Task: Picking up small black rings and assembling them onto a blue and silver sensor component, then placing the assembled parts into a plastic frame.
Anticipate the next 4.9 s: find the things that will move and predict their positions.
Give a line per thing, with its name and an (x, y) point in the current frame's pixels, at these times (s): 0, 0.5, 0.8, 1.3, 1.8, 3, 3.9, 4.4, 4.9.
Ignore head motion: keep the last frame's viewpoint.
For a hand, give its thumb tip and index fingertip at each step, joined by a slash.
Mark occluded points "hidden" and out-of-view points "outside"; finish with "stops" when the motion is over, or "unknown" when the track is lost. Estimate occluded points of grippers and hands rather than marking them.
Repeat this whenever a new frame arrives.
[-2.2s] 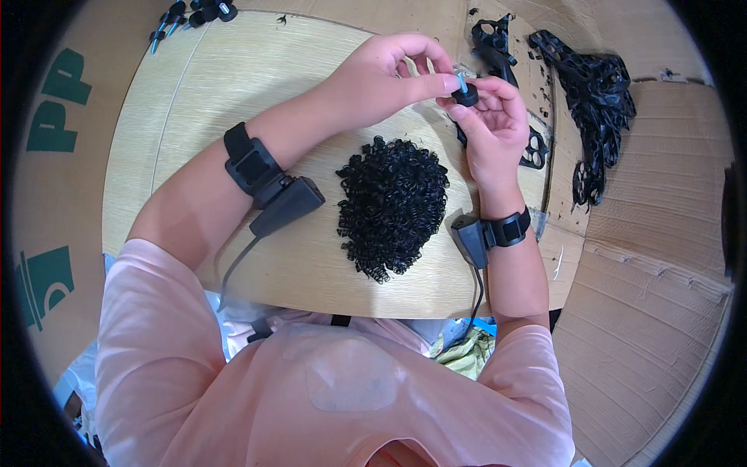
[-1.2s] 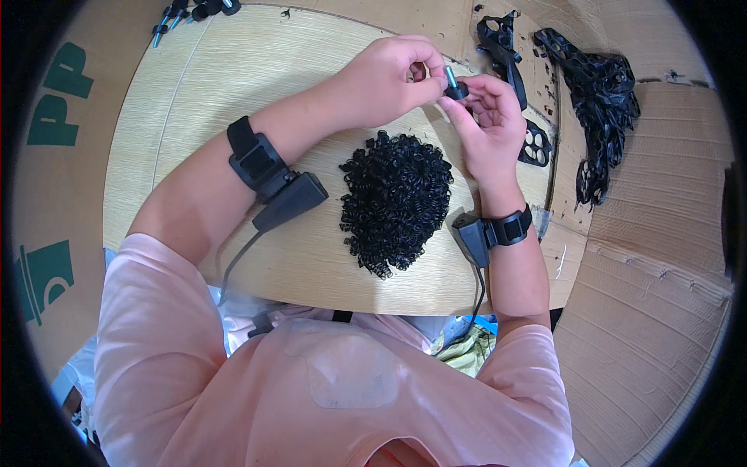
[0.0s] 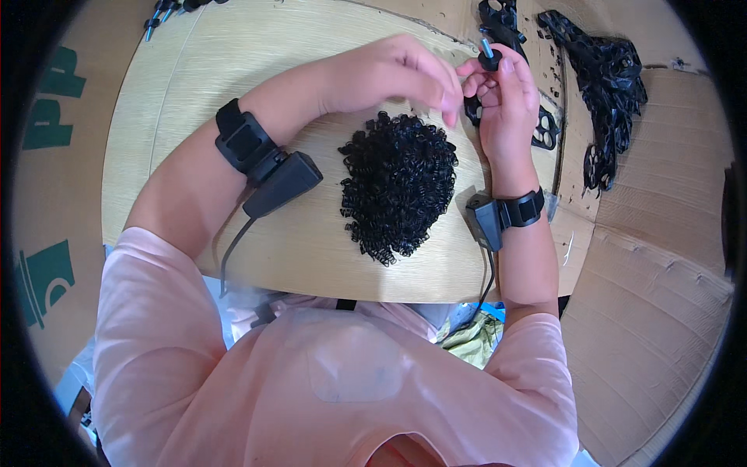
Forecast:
black rubber foot with metal bolt: (489, 56) (459, 59) (440, 105) hidden hidden hidden hidden hidden hidden
black rubber sheet with round holes: (537, 126) (537, 126) (537, 126) (537, 126) (537, 126) (529, 117) (518, 116) stops
left hand: (446, 110)/(437, 126) (446, 55)/(436, 65) (439, 84)/(415, 99) outside/(398, 1) (405, 31)/(410, 31) (491, 84)/(480, 76) (425, 22)/(433, 22) (431, 27)/(438, 21) (434, 35)/(440, 25)
right hand: (507, 59)/(484, 48) (456, 71)/(462, 47) (502, 67)/(495, 50) (474, 72)/(465, 66) (537, 88)/(531, 82) (504, 119)/(492, 114) (511, 100)/(506, 88) (445, 43)/(450, 20) (447, 51)/(456, 30)

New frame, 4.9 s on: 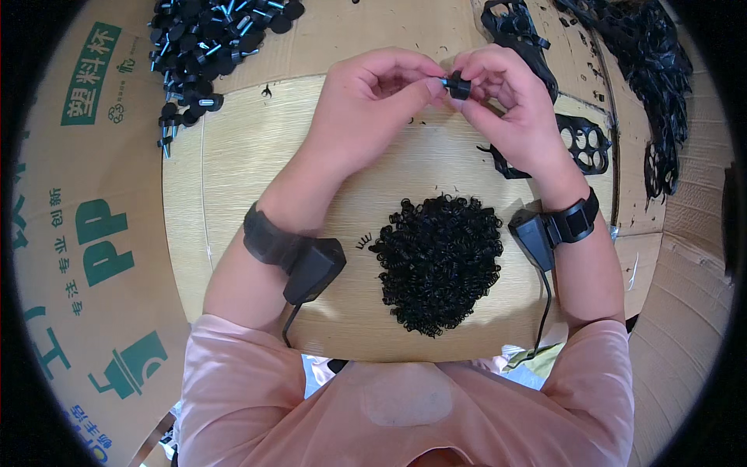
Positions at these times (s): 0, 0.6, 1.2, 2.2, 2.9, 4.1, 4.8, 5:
left hand: (437, 90)/(441, 71) (435, 92)/(439, 72) (434, 90)/(435, 67) (429, 87)/(435, 73) (430, 93)/(435, 82) (429, 105)/(432, 89) (438, 81)/(442, 91) (446, 87)/(445, 92)
right hand: (459, 98)/(461, 69) (456, 102)/(455, 69) (450, 104)/(449, 70) (448, 107)/(448, 72) (456, 109)/(446, 75) (450, 113)/(443, 79) (451, 106)/(447, 74) (453, 103)/(448, 71)

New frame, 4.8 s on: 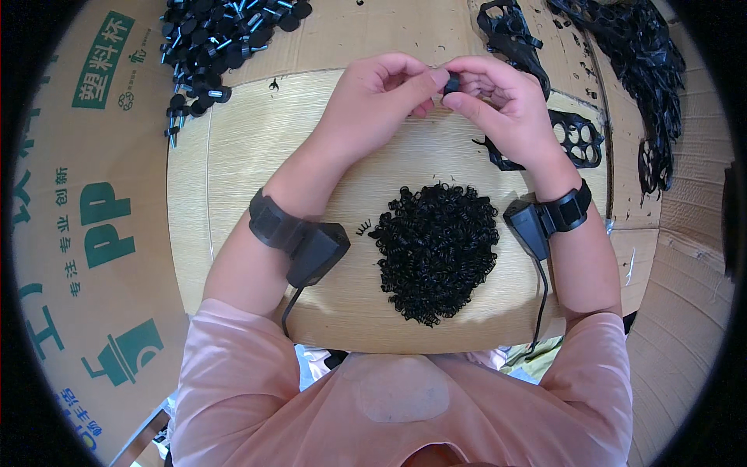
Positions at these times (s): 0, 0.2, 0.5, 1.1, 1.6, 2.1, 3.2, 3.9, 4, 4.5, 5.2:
black rubber foot with metal bolt: (451, 83) (451, 78) (450, 78) (454, 78) (455, 89) (467, 62) (444, 79) (441, 86) (441, 86) (453, 69) (449, 74)
left hand: (436, 75)/(440, 86) (443, 81)/(443, 87) (440, 89)/(443, 84) (443, 94)/(445, 84) (437, 83)/(437, 77) (425, 96)/(437, 99) (424, 77)/(434, 66) (429, 87)/(433, 73) (429, 90)/(432, 74) (426, 71)/(435, 76) (438, 86)/(442, 81)
right hand: (448, 99)/(444, 69) (450, 96)/(445, 67) (451, 96)/(448, 64) (454, 94)/(450, 64) (456, 96)/(449, 74) (461, 79)/(461, 57) (457, 94)/(448, 65) (453, 96)/(441, 72) (452, 97)/(441, 73) (461, 86)/(457, 56) (461, 91)/(456, 59)

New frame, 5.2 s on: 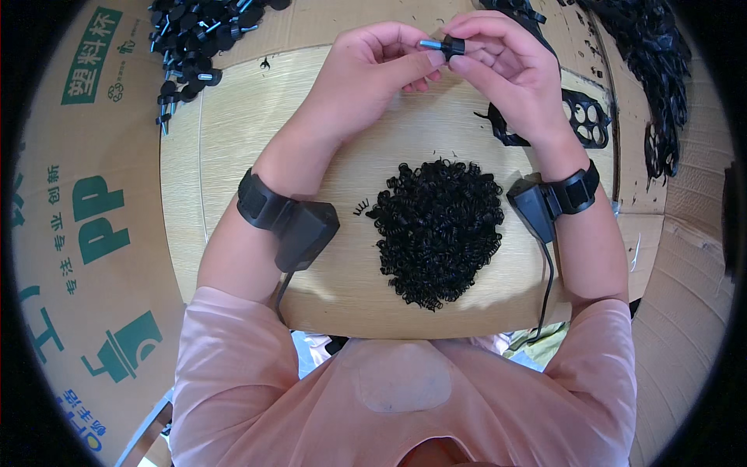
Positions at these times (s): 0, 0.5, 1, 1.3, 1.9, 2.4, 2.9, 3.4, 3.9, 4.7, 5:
black rubber foot with metal bolt: (448, 47) (449, 57) (445, 58) (449, 45) (458, 44) (437, 73) (474, 23) (444, 80) (465, 40) stops
thin black rubber strand: hidden hidden hidden (439, 53) (443, 55) (429, 56) (453, 55) (420, 44) (444, 52) (452, 56) (443, 51)
left hand: (436, 59)/(441, 54) (435, 59)/(438, 52) (434, 57)/(435, 52) (432, 64)/(433, 60) (433, 71)/(437, 67) (422, 47)/(425, 46) (436, 87)/(441, 84) (398, 25)/(406, 23) (439, 65)/(443, 63) (444, 64)/(446, 57) (438, 59)/(436, 53)
right hand: (461, 64)/(455, 31) (460, 68)/(451, 39) (452, 66)/(443, 48) (451, 57)/(449, 37) (470, 52)/(465, 25) (442, 78)/(438, 65) (487, 30)/(478, 10) (455, 75)/(441, 60) (479, 39)/(467, 21) (471, 36)/(461, 22) (476, 40)/(466, 21)

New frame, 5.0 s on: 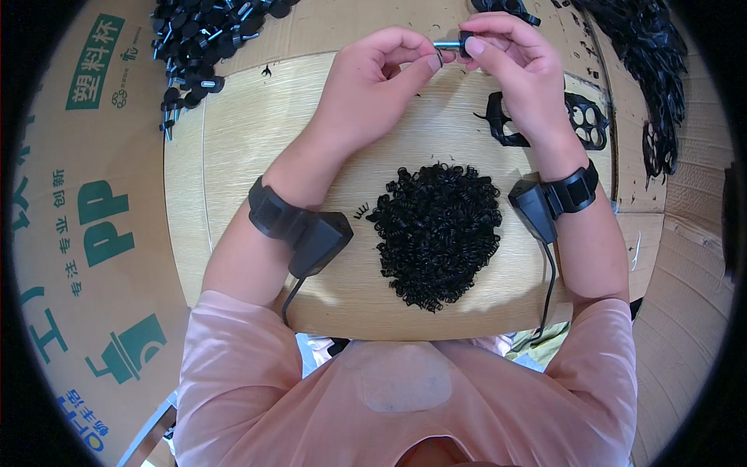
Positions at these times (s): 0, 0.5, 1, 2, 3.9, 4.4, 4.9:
black rubber foot with metal bolt: (461, 44) (459, 44) (448, 55) (451, 58) (440, 61) (463, 35) (468, 26)
thin black rubber strand: (440, 56) (413, 44) hidden hidden hidden hidden hidden
left hand: (435, 64)/(434, 58) (394, 41)/(398, 18) (423, 50)/(430, 38) (437, 72)/(436, 65) (429, 63)/(431, 51) (441, 85)/(445, 77) (452, 170)/(453, 167)
right hand: (473, 44)/(462, 26) (478, 40)/(462, 24) (464, 54)/(450, 37) (466, 46)/(443, 48) (438, 74)/(437, 53) (479, 35)/(461, 21) (487, 28)/(459, 8)

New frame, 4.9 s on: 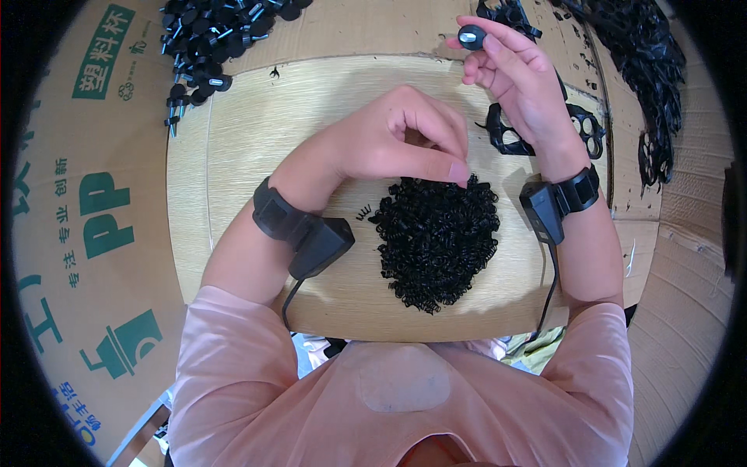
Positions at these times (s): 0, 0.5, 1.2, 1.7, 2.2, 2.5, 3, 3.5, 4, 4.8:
black rubber foot with metal bolt: (472, 37) (468, 46) (448, 84) (451, 134) hidden hidden hidden hidden hidden hidden
black rubber sheet with round holes: (575, 128) (575, 128) (575, 128) (575, 128) (575, 128) (575, 128) (552, 122) (576, 148) (690, 75) hidden
crumpled black rubber scrap: (509, 16) (509, 16) (509, 16) (509, 16) (509, 16) (509, 16) (509, 16) (509, 16) (509, 16) (539, 25)
left hand: (452, 175)/(453, 173) (451, 78)/(450, 62) (431, 81)/(428, 99) (430, 98)/(414, 117) (364, 18)/(371, 14) (388, 26)/(390, 21) (469, 117)/(473, 109) (451, 105)/(455, 99) (462, 110)/(464, 105) (484, 112)/(484, 99)
right hand: (490, 40)/(463, 20) (490, 52)/(463, 26) (580, 73)/(525, 59) (529, 49)/(519, 51) (494, 57)/(491, 60) (552, 53)/(545, 56) (600, 118)/(600, 109) (622, 159)/(622, 149) unknown

